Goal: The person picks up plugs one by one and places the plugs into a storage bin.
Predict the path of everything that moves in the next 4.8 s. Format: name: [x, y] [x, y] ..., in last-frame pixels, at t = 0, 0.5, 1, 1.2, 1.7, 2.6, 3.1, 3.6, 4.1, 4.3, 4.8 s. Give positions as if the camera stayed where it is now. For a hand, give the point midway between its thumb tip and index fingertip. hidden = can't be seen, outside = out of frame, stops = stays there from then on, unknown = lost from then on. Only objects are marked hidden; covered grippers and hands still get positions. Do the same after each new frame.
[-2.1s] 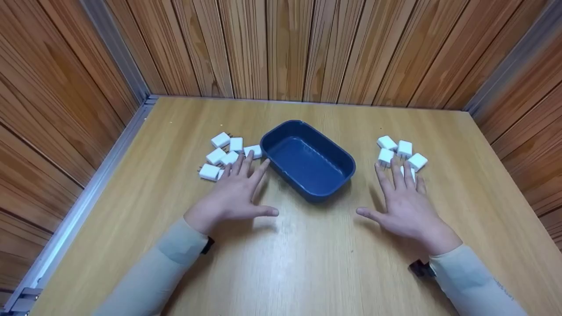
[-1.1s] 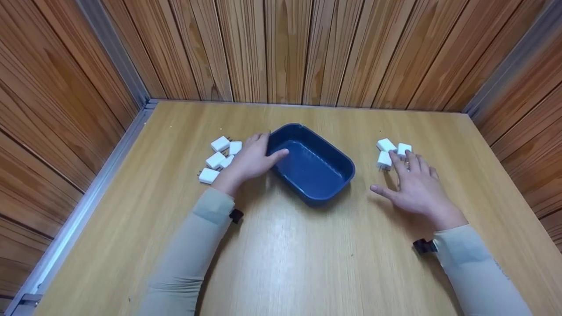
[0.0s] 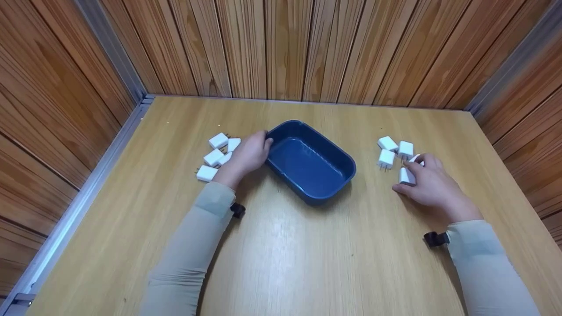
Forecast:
white plug adapter: [407, 176] [406, 176] [406, 176] [405, 174] [388, 158] [349, 146] [326, 141] [310, 135] [299, 131] [295, 130] [287, 135]
right hand: [400, 174] [402, 176] [401, 177] [399, 176] [387, 159] [346, 146] [325, 143] [309, 141] [300, 140] [296, 138] [292, 141]

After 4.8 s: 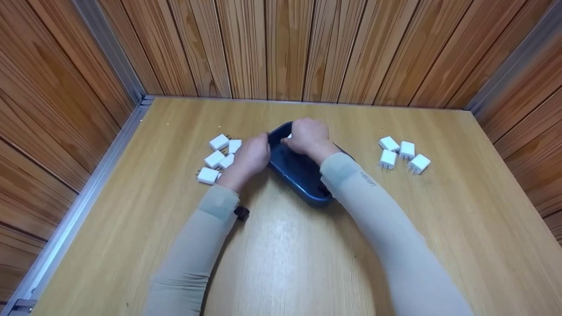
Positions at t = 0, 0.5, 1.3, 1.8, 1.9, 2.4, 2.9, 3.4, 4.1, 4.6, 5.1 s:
white plug adapter: [289, 136] hidden hidden hidden hidden hidden [297, 145] stops
right hand: [293, 142] [292, 145] [292, 142] [290, 143] [290, 143] [290, 143] [295, 136] [297, 131] [325, 131] [350, 133] [372, 135]

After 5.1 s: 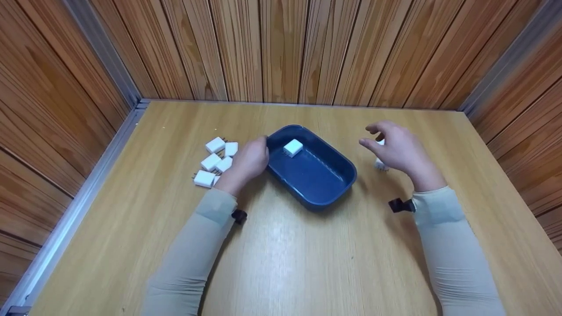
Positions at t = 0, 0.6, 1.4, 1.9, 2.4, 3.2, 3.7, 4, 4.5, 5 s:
white plug adapter: [380, 163] [380, 163] [382, 160] [382, 160] [382, 159] [379, 160] [376, 145] [372, 139] [352, 140] [328, 149]
right hand: [367, 136] [379, 145] [381, 157] [382, 159] [382, 161] [378, 160] [377, 145] [372, 138] [353, 138] [329, 147]

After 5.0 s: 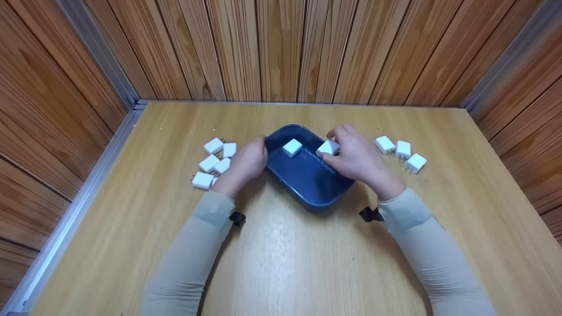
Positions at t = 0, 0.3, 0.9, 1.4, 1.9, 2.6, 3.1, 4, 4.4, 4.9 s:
white plug adapter: [328, 149] [319, 151] [308, 149] [300, 151] [297, 157] [295, 155] [298, 155] stops
right hand: [329, 147] [320, 151] [311, 150] [306, 150] [305, 156] [303, 151] [302, 150] [313, 143] [329, 134] [358, 132]

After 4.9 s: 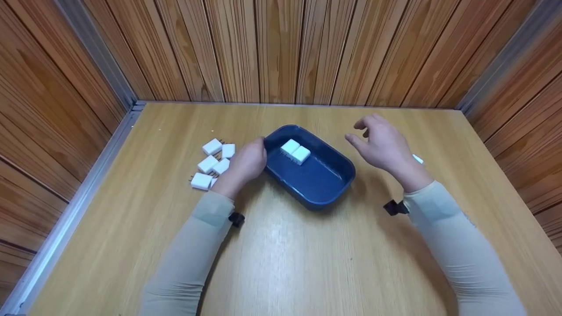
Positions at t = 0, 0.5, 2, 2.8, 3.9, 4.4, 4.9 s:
right hand: [355, 133] [381, 134] [412, 154] [411, 159] [410, 166] stops

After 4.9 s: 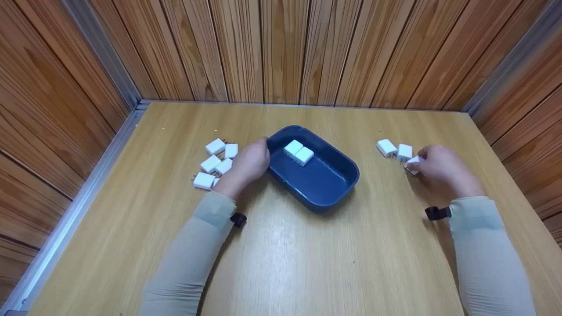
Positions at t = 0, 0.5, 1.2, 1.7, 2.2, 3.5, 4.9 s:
white plug adapter: [413, 164] [412, 161] [409, 157] [405, 152] [398, 147] [345, 150] [318, 162]
right hand: [413, 167] [414, 164] [409, 159] [406, 151] [397, 146] [345, 148] [319, 161]

